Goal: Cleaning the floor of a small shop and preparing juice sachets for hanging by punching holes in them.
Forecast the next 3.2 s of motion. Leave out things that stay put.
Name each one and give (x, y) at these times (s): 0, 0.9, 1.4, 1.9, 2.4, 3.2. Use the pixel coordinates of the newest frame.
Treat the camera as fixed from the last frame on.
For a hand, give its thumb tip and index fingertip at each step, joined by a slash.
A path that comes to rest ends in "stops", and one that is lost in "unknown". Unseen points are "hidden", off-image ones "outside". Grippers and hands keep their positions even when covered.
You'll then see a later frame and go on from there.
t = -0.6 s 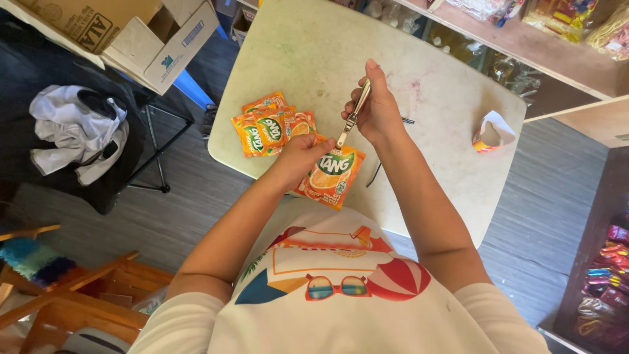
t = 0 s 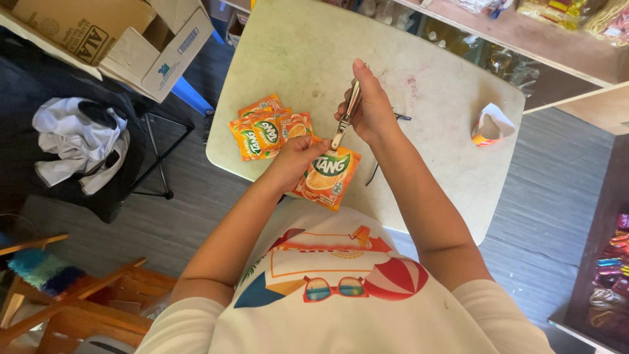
metal hole punch: (346, 115) (344, 117) (345, 117) (347, 118) (346, 123) (386, 115)
orange Tang juice sachet: (327, 175) (326, 174) (327, 174) (327, 175) (328, 177) (339, 159)
left hand: (326, 142)/(333, 148) (326, 142)/(330, 149) (327, 142)/(330, 149) (327, 142)/(331, 150) (329, 146)/(331, 154) (300, 137)/(285, 106)
right hand: (360, 63)/(353, 69) (358, 64)/(352, 81) (360, 65)/(354, 83) (362, 66)/(354, 83) (361, 75)/(354, 89) (419, 78)/(400, 93)

